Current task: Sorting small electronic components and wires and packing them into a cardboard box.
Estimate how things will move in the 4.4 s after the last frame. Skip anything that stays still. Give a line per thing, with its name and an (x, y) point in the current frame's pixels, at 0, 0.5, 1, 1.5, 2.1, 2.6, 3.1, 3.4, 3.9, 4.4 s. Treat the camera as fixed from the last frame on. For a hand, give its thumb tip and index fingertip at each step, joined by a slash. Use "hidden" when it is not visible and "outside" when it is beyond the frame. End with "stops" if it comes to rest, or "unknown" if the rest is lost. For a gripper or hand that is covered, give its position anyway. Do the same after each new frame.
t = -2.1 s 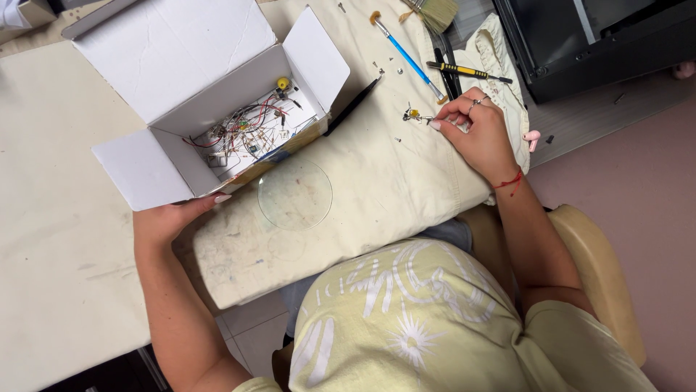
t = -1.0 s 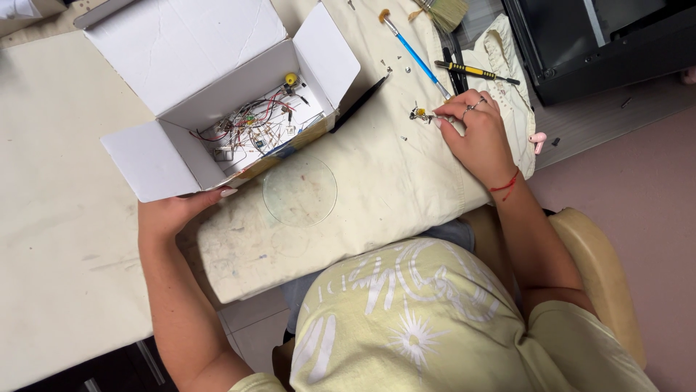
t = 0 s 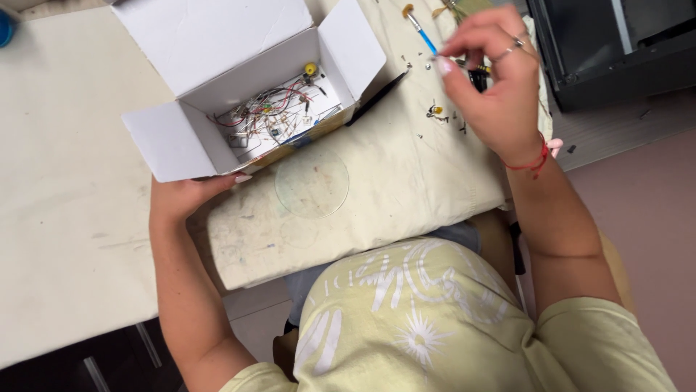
small yellow electronic component: (437, 110) (437, 110) (437, 110) (436, 109) hidden hidden (327, 110) stops
tiny metal-legged component: (433, 58) (346, 28) hidden hidden hidden hidden hidden hidden hidden hidden
left hand: (239, 180)/(217, 151) (242, 180)/(215, 145) (241, 180)/(219, 150) (240, 180)/(221, 152) (242, 179)/(213, 139) (243, 180)/(209, 133) (242, 182)/(212, 135) (242, 179)/(208, 132) (242, 184)/(195, 123) (243, 184)/(193, 122)
right hand: (444, 55)/(445, 53) (359, 29)/(353, 26) (443, 90)/(437, 86) (444, 117)/(438, 107) (449, 66)/(454, 51) (364, 65)/(359, 70) (342, 79)/(332, 78) (409, 59)/(408, 62) (447, 116)/(441, 98) (440, 122)/(432, 107)

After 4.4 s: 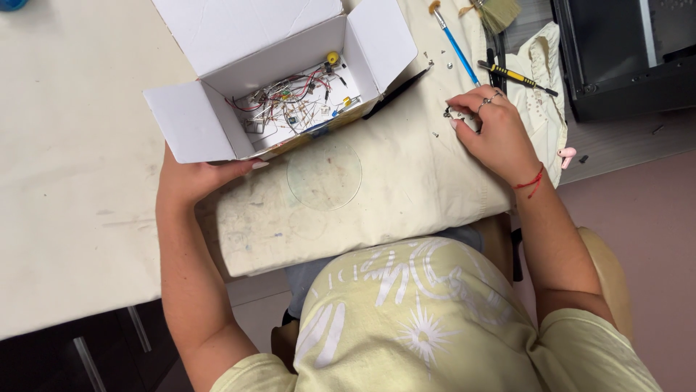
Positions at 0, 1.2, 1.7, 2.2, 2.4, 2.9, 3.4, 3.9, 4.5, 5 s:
small black electronic component: hidden hidden hidden hidden hidden hidden (461, 112) (496, 80) (368, 57) (334, 99)
left hand: (256, 170)/(210, 103) (255, 168)/(210, 102) (255, 169)/(211, 102) (255, 170)/(212, 101) (254, 168)/(211, 102) (255, 168)/(211, 100) (255, 169)/(209, 100) (256, 172)/(202, 85) (250, 173)/(203, 82) (255, 171)/(198, 83)
right hand: (458, 122)/(451, 106) (458, 111)/(447, 108) (459, 111)/(451, 111) (466, 109)/(457, 105) (465, 110)/(454, 103) (462, 122)/(456, 108) (463, 119)/(463, 110) (487, 84)/(497, 69) (360, 63)/(354, 45) (494, 58)/(495, 51)

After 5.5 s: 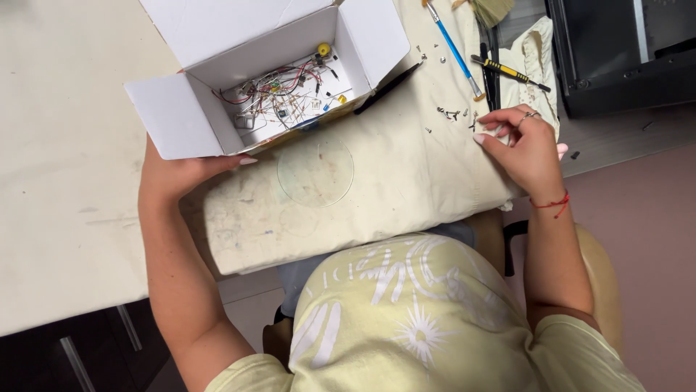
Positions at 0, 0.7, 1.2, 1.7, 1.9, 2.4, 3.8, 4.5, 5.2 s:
cardboard box with white interior: (275, 87) (271, 83) (274, 83) (274, 85) (275, 83) (261, 87) (251, 99) (247, 95) (250, 104)
tiny resistor with wire leads: hidden hidden (451, 119) (465, 105) (431, 92) hidden hidden hidden hidden
left hand: (245, 165)/(194, 88) (241, 161)/(190, 88) (241, 161)/(191, 90) (239, 156)/(210, 110) (236, 156)/(207, 116) (229, 162)/(207, 115) (243, 157)/(207, 108) (230, 141)/(139, 67) (233, 146)/(191, 94)
right hand: (484, 139)/(485, 120) (480, 128)/(484, 121) (455, 124)/(457, 118) (477, 95)/(478, 95) (439, 81)/(448, 78) (354, 44)/(329, 33) (311, 92)/outside (316, 107)/(291, 101) (318, 118)/(293, 114)

